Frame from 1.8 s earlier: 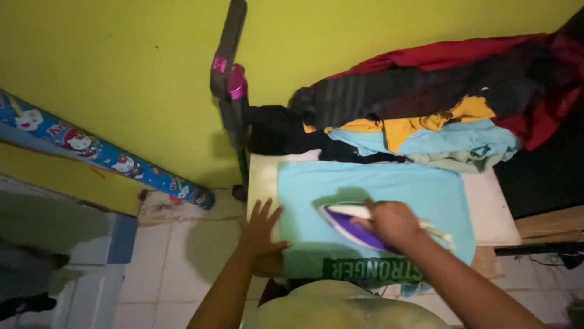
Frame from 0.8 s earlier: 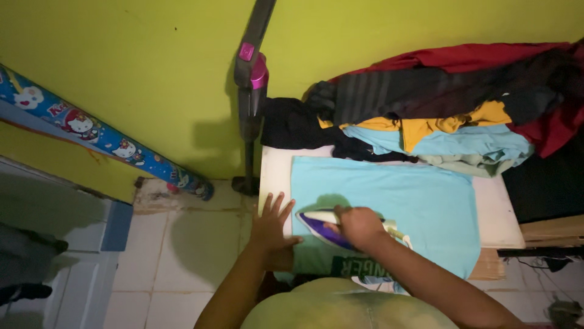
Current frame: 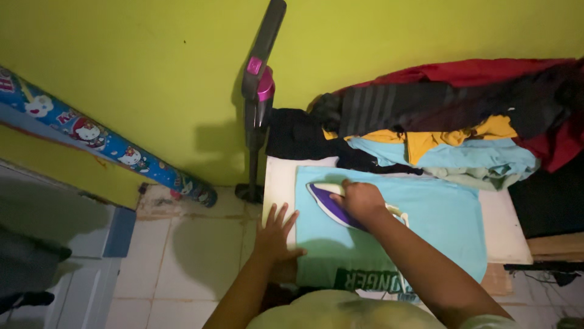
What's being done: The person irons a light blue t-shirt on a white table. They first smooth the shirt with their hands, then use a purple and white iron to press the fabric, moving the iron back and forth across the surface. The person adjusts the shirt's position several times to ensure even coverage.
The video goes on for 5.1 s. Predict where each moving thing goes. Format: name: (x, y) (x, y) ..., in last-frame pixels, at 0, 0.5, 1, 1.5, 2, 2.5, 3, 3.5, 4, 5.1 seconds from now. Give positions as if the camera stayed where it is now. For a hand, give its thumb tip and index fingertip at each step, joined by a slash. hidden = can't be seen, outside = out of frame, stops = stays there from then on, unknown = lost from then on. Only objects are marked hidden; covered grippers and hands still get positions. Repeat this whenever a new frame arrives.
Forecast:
purple and white iron: (347, 207) (348, 202) (359, 221) (357, 205) (371, 233) (363, 214) (325, 227) (332, 230) (340, 228) (360, 226)
left hand: (305, 256)/(295, 212) (313, 234)/(305, 182) (312, 233)/(303, 178) (312, 231)/(303, 178) (312, 231)/(304, 178) (303, 226)/(303, 192) (301, 227)/(300, 191) (301, 227)/(300, 191) (301, 226)/(300, 191) (327, 209)/(326, 186)
right hand: (331, 197)/(347, 190) (330, 193)/(346, 185) (344, 219)/(356, 208) (342, 196)/(357, 191) (370, 228)/(372, 221) (362, 195)/(355, 197) (331, 208)/(323, 208) (333, 211)/(334, 194) (344, 208)/(346, 193) (364, 204)/(365, 189)

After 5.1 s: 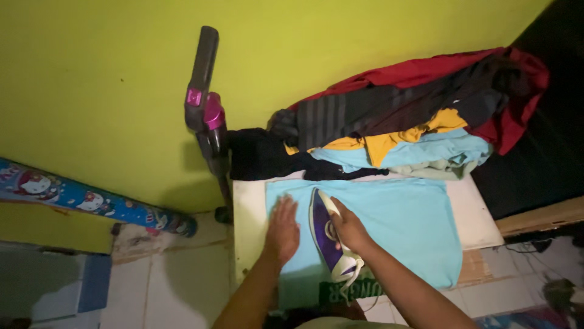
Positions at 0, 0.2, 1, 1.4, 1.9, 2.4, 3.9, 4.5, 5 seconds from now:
purple and white iron: (331, 237) (343, 234) (390, 235) (407, 236) (431, 237) (456, 237) (486, 243) (518, 228) (538, 216)
left hand: (299, 224)/(294, 202) (311, 224)/(305, 201) (310, 231)/(304, 206) stops
right hand: (331, 214)/(331, 199) (339, 216)/(337, 200) (367, 220)/(360, 203) (382, 220)/(373, 203) (398, 219)/(387, 203) (425, 220)/(413, 204) (475, 224)/(476, 217) (493, 232)/(492, 224) (507, 235)/(518, 226)

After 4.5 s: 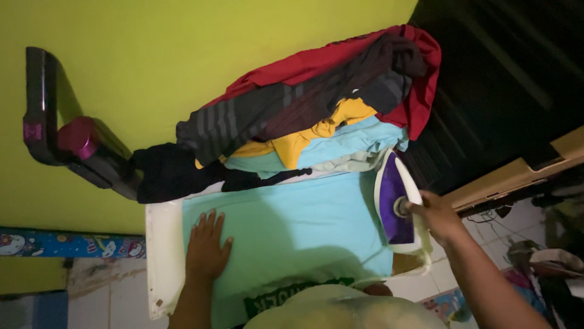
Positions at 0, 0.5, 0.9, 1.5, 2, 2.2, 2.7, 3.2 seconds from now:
purple and white iron: (399, 206) (421, 189) (425, 189) (412, 191) stops
light blue printed t-shirt: (286, 247) (286, 247) (286, 247) (286, 250) (287, 249) (283, 265) (267, 247) (275, 233)
left hand: (230, 239)/(220, 214) (231, 238)/(221, 213) (230, 239)/(221, 214) (209, 248)/(182, 252) (201, 262)/(197, 260) (179, 261)/(182, 256) (122, 196)/(126, 192) (171, 200)/(164, 202)
right hand: (408, 206)/(409, 197) (425, 205)/(433, 195) (421, 199)/(427, 192) (373, 242)/(388, 236) (367, 228)/(375, 226) (385, 222)/(392, 218) (392, 149)/(393, 149) (354, 163)/(364, 160)

